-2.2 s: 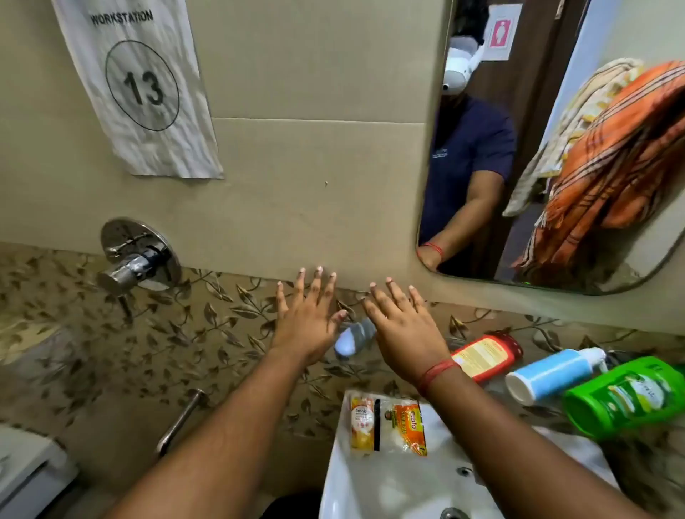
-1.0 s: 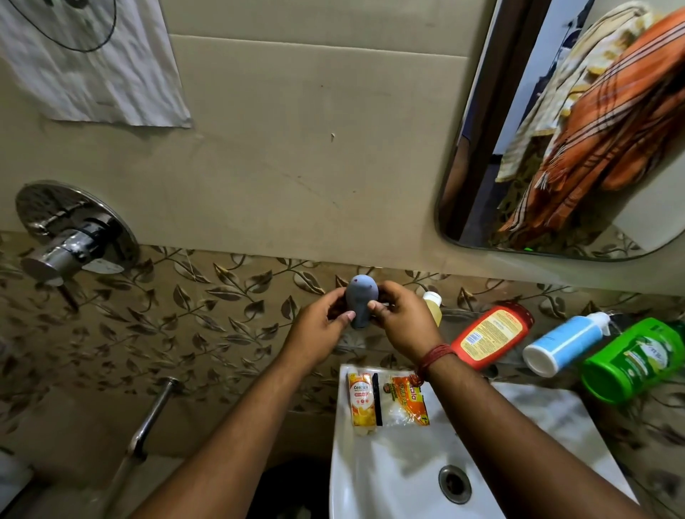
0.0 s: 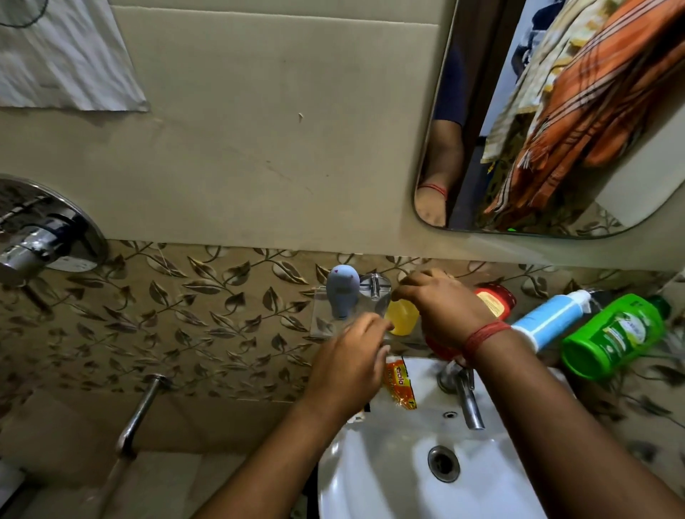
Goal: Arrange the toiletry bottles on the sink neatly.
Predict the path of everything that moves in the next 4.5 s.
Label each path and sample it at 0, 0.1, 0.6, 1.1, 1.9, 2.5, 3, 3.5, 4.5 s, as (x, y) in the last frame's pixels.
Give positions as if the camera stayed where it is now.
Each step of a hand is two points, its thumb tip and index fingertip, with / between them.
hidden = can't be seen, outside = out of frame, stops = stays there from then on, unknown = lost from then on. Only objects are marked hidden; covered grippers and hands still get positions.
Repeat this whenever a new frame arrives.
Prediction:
small yellow squeeze bottle: (402, 316) (401, 316) (404, 286) (406, 290) stops
red shampoo bottle: (489, 306) (489, 306) (489, 306) (489, 306) (489, 306) (476, 317) (485, 321) (485, 281) (489, 276)
left hand: (390, 344)/(395, 323) (400, 345)/(401, 318) (396, 316)/(389, 284) (395, 322)/(384, 278) (391, 324)/(376, 287) (447, 340)/(441, 312) (464, 357)/(453, 326) (472, 310)/(480, 286) (475, 306)/(464, 276)
right hand: (415, 314)/(389, 286) (413, 315)/(385, 286) (423, 297)/(397, 272) (414, 293)/(405, 271) (432, 295)/(429, 250) (462, 356)/(447, 324) (481, 351)/(501, 324) (483, 309)/(492, 273) (494, 304)/(502, 274)

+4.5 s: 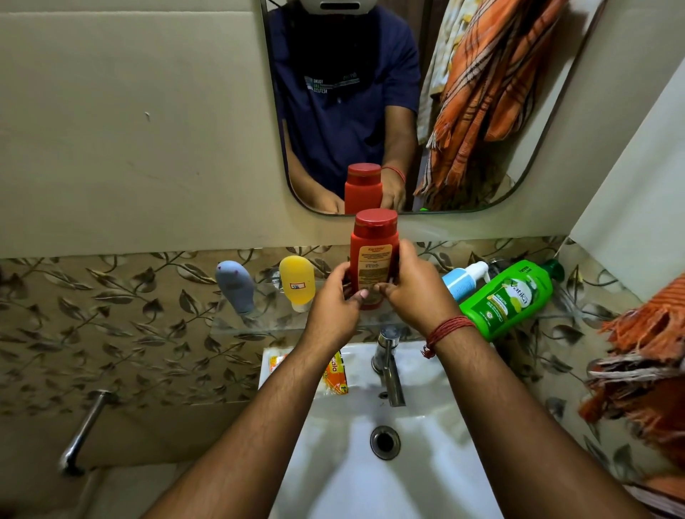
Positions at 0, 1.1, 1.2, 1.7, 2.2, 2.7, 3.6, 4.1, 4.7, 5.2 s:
blue and white pump bottle: (459, 282) (459, 282) (459, 282) (459, 282) (459, 282) (450, 285) (440, 252) (442, 258) stops
left hand: (367, 288)/(358, 260) (279, 298)/(273, 279) (282, 294)/(276, 270) (293, 299)/(286, 275) (287, 324)/(288, 307) (430, 316)/(429, 288) (441, 303)/(433, 253) (447, 296)/(430, 248) (434, 297)/(408, 257) (493, 321)/(479, 310)
right hand: (380, 284)/(386, 254) (305, 308)/(312, 288) (295, 303)/(301, 291) (307, 295)/(307, 274) (325, 322)/(321, 294) (429, 315)/(427, 297) (438, 273)/(460, 237) (445, 282)/(451, 248) (472, 272)/(481, 241) (506, 315)/(523, 312)

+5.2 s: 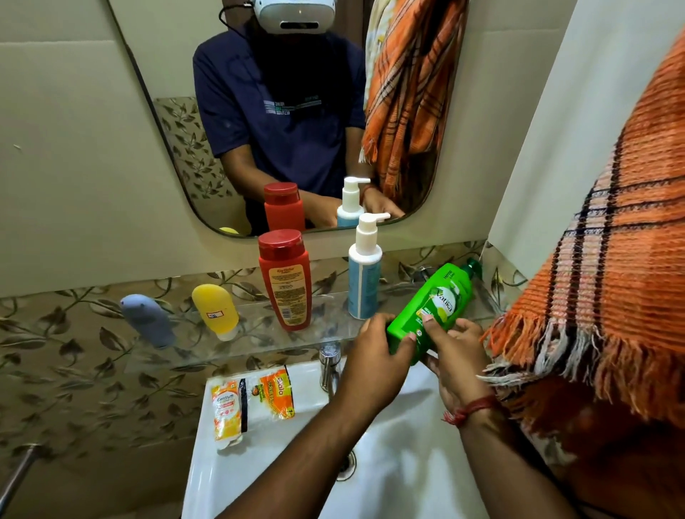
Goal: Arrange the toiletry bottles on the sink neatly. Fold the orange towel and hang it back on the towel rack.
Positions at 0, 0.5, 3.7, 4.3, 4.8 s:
green pump bottle: (431, 309) (438, 254) (440, 248) stops
orange plaid towel: (605, 300) (605, 300) (613, 303) (373, 429) outside
left hand: (411, 331)/(401, 320) (420, 319)/(411, 271) outside unknown
right hand: (426, 323)/(438, 319) (428, 303)/(462, 259) outside outside/(359, 469) outside

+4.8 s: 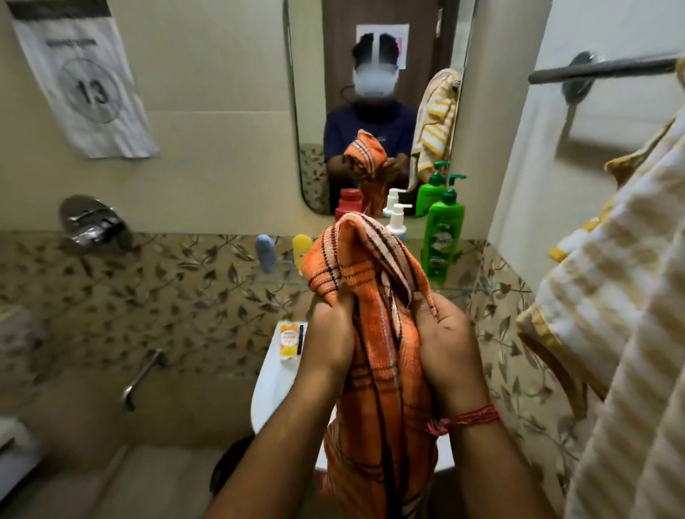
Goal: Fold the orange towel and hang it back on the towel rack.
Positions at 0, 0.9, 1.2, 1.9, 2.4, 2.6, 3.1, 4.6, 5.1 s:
orange plaid towel: (377, 353) (362, 366) (313, 382) (369, 389) (367, 408) (347, 412) (335, 388) (338, 350) (335, 352)
left hand: (352, 272)/(362, 295) (299, 267)/(310, 276) (357, 279)/(350, 286) (369, 285)/(383, 287) (345, 330)/(341, 316) (358, 327)/(351, 306) (349, 267)/(349, 274) (295, 225)/(303, 243) (321, 241)/(324, 262)
right hand: (414, 289)/(398, 302) (401, 322)/(402, 337) (341, 284)/(340, 281) (363, 312)/(358, 288) (376, 313)/(368, 299) (349, 305)/(348, 300) (329, 299)/(335, 295) (370, 265)/(374, 285) (356, 260)/(365, 271)

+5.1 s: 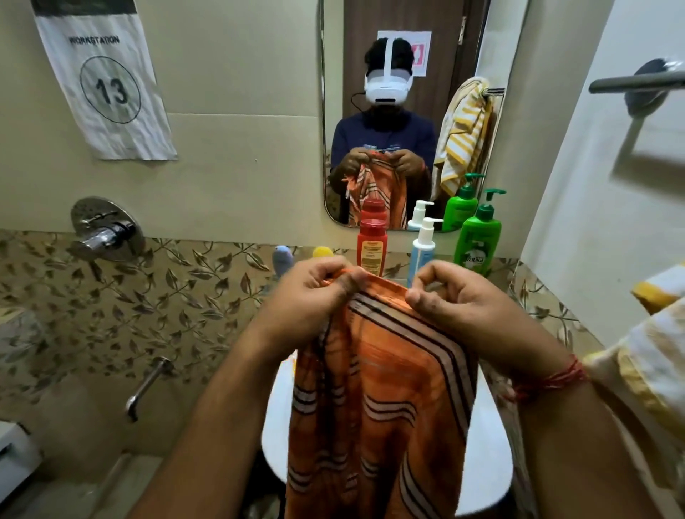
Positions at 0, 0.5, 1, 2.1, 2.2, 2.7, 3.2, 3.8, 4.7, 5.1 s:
orange plaid towel: (380, 396) (381, 408) (380, 406) (388, 410) (389, 410) (392, 409) (384, 385) (379, 390) (356, 409) (350, 411)
left hand: (365, 265)/(365, 288) (398, 291)/(398, 302) (403, 309)/(412, 300) (404, 305)/(415, 265) (397, 299)/(397, 302) (411, 304)/(417, 299) (320, 251)/(326, 261) (377, 269)/(376, 279) (388, 277)/(392, 283) (381, 285)/(391, 289)
right hand: (406, 289)/(412, 300) (388, 280)/(395, 304) (390, 281)/(388, 299) (398, 306)/(392, 315) (399, 299)/(405, 313) (405, 298)/(412, 304) (467, 288)/(454, 295) (434, 298)/(439, 295) (389, 322)/(377, 313) (384, 328)/(357, 297)

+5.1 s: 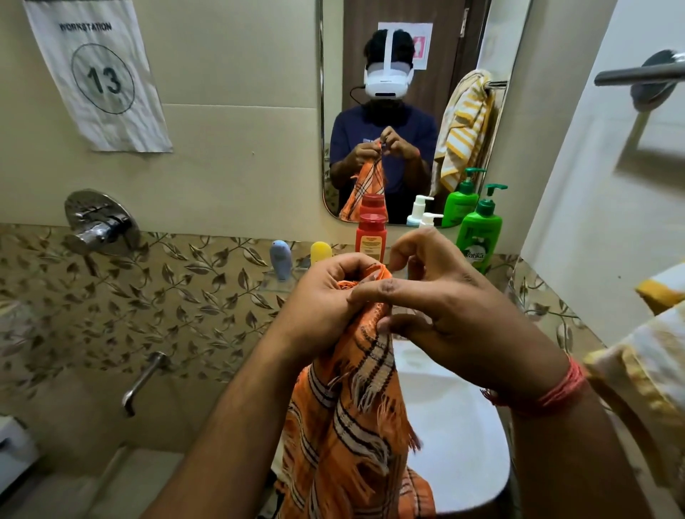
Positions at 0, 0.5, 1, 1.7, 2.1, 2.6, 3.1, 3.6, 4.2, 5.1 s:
orange plaid towel: (348, 412) (353, 415) (367, 406) (386, 400) (385, 398) (382, 405) (371, 414) (364, 409) (363, 415) (358, 425)
left hand: (380, 282)/(391, 286) (385, 271)/(400, 275) (362, 242)/(380, 259) (372, 278)/(384, 273) (383, 287)/(395, 283) (387, 305)/(387, 304) (353, 266)/(366, 262) (359, 277)/(369, 269) (370, 272)/(370, 273) (361, 272)/(375, 276)
right hand: (384, 326)/(355, 295) (381, 294)/(395, 286) (365, 305)/(380, 303) (392, 288)/(401, 294) (392, 291)/(398, 296) (387, 280)/(387, 293) (381, 352)/(370, 346) (376, 264)/(380, 286) (375, 271)/(374, 276) (368, 274)/(370, 279)

